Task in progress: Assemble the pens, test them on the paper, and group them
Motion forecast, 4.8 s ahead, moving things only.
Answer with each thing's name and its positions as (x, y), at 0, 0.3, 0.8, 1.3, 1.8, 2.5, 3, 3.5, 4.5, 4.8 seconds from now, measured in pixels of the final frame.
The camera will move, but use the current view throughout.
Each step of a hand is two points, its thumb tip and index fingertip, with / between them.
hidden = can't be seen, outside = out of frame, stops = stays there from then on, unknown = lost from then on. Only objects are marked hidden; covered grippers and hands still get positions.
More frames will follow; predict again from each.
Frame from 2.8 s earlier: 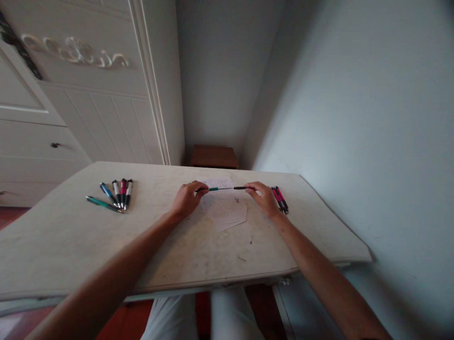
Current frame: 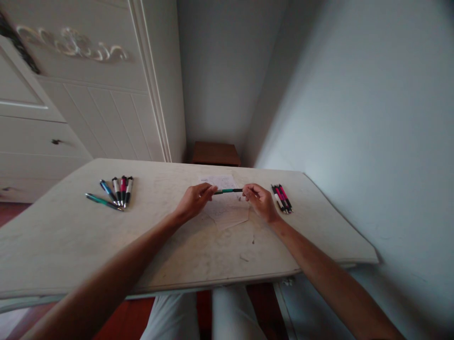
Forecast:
small silver pen tip: (239, 199) (239, 199) (239, 199) (239, 199) (239, 199) (239, 199) (239, 199) (239, 199) (239, 198) (247, 190)
left hand: (218, 189)/(215, 195) (221, 197)/(218, 184) (218, 192)/(216, 190) (218, 190)/(217, 197) (215, 187)/(215, 196) (218, 191)/(216, 198) (216, 187)/(215, 197) (218, 193)/(217, 189) (209, 184)/(210, 183) (210, 185)/(210, 184)
right hand: (245, 190)/(243, 193) (246, 189)/(244, 193) (247, 188)/(245, 192) (247, 189)/(245, 192) (247, 189)/(245, 192) (247, 189)/(245, 192) (248, 189)/(245, 192) (246, 191)/(246, 192) (239, 199)/(237, 199) (247, 189)/(246, 189)

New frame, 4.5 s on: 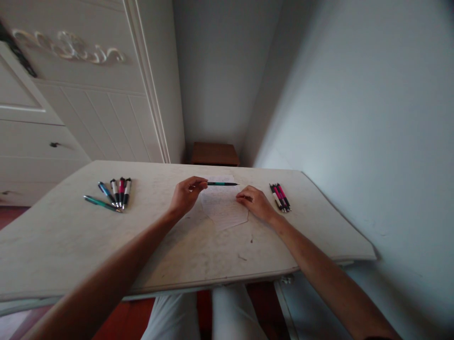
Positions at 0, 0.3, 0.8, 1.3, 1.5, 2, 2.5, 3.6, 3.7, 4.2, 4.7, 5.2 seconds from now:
green pen with black grip: (219, 184) (219, 185) (220, 186) (222, 187) (223, 187) (223, 190) (223, 191) (219, 193) (219, 193) (221, 193) (220, 192) (223, 188)
small silver pen tip: (237, 197) (245, 190) (241, 187) (241, 188) (242, 188) (242, 188) (242, 187) (240, 191) (239, 192) (239, 192) (238, 192) hidden
left hand: (206, 184)/(207, 184) (208, 185)/(208, 184) (209, 186)/(210, 185) (211, 187)/(211, 187) (211, 189)/(211, 187) (217, 197)/(213, 182) (216, 196)/(214, 188) (212, 194)/(211, 195) (213, 195)/(212, 195) (213, 195)/(212, 195) (215, 195)/(212, 194) (210, 185)/(209, 190)
right hand: (237, 198)/(236, 199) (245, 188)/(244, 189) (243, 190)/(242, 186) (241, 191)/(241, 188) (243, 190)/(242, 186) (243, 189)/(242, 189) (243, 189)/(243, 189) (242, 191)/(240, 191) (241, 192)/(240, 192) (240, 193)/(239, 192) (240, 193)/(239, 194) (244, 189)/(243, 190)

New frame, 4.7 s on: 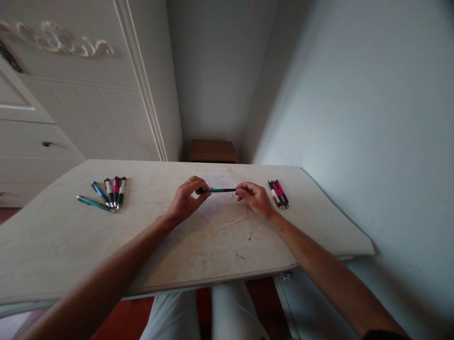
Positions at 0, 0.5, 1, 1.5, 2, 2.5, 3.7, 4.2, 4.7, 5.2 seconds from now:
green pen with black grip: (218, 190) (220, 186) (222, 185) (221, 184) (223, 185) (223, 187) (221, 188) (208, 183) (181, 198) (181, 199)
left hand: (212, 193)/(209, 192) (206, 183)/(206, 188) (209, 185)/(206, 181) (211, 189)/(206, 179) (210, 189)/(207, 183) (209, 186)/(206, 196) (212, 190)/(209, 187) (192, 170)/(193, 173) (178, 171)/(178, 169) (175, 175)/(178, 169)

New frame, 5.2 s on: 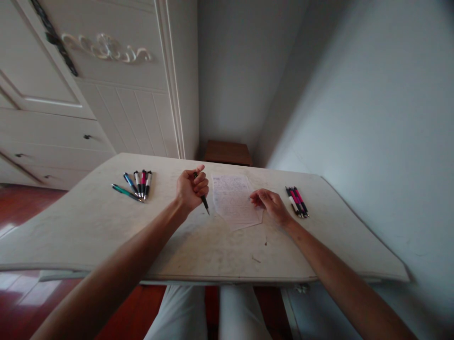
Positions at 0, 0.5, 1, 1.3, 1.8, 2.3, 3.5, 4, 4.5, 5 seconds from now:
green pen with black grip: (202, 195) (212, 189) (227, 191) (230, 191) (253, 184) (260, 187) (260, 185) (262, 184) stops
left hand: (198, 172)/(201, 168) (207, 171)/(211, 168) (229, 181)/(232, 178) (231, 183)/(237, 178) (223, 175)/(227, 177) (229, 183)/(229, 187) (233, 187)/(232, 192) (233, 187)/(230, 194) (232, 187)/(230, 196) (228, 187)/(227, 192)
right hand: (259, 191)/(251, 198) (260, 191)/(251, 198) (245, 191)/(241, 189) (230, 188)/(225, 186) (259, 169)/(255, 176) (271, 168)/(266, 179) (270, 170)/(260, 170) (273, 168)/(262, 170) (274, 170)/(265, 169) (282, 165)/(265, 168)

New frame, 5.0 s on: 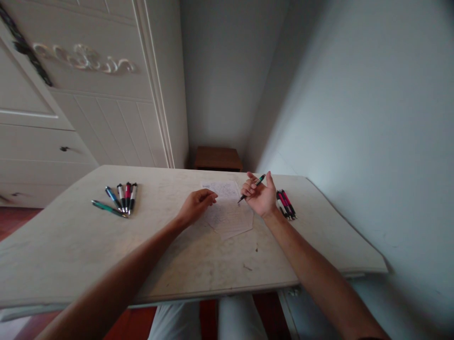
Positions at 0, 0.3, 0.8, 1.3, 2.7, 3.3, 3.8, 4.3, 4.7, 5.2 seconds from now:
green pen with black grip: (252, 189) (252, 190) (251, 194) (241, 191) (238, 199) (238, 200) (236, 200) (246, 193) (243, 196) (243, 196)
left hand: (217, 195)/(217, 201) (211, 200)/(216, 194) (213, 205)/(215, 199) stops
right hand: (268, 170)/(252, 174) (266, 173)/(254, 174) (254, 174)/(245, 176) (231, 194)/(234, 193) (228, 203)/(226, 205) (227, 205)/(226, 207) (226, 203)/(224, 205) (234, 197)/(232, 199) (233, 199)/(232, 203) (233, 200)/(232, 203)

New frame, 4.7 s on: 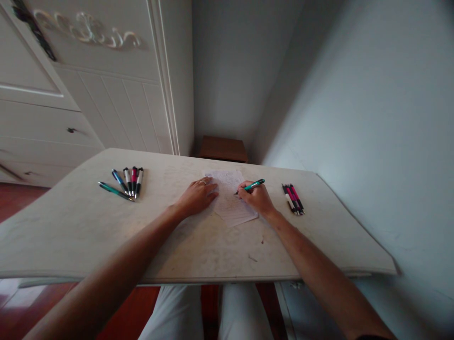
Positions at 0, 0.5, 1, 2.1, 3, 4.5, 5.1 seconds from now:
right hand: (240, 190)/(238, 194) (240, 191)/(239, 194) (240, 191)/(239, 195) (243, 185)/(242, 189) (243, 186)/(240, 189) (245, 180)/(243, 182) (235, 189)/(233, 190)

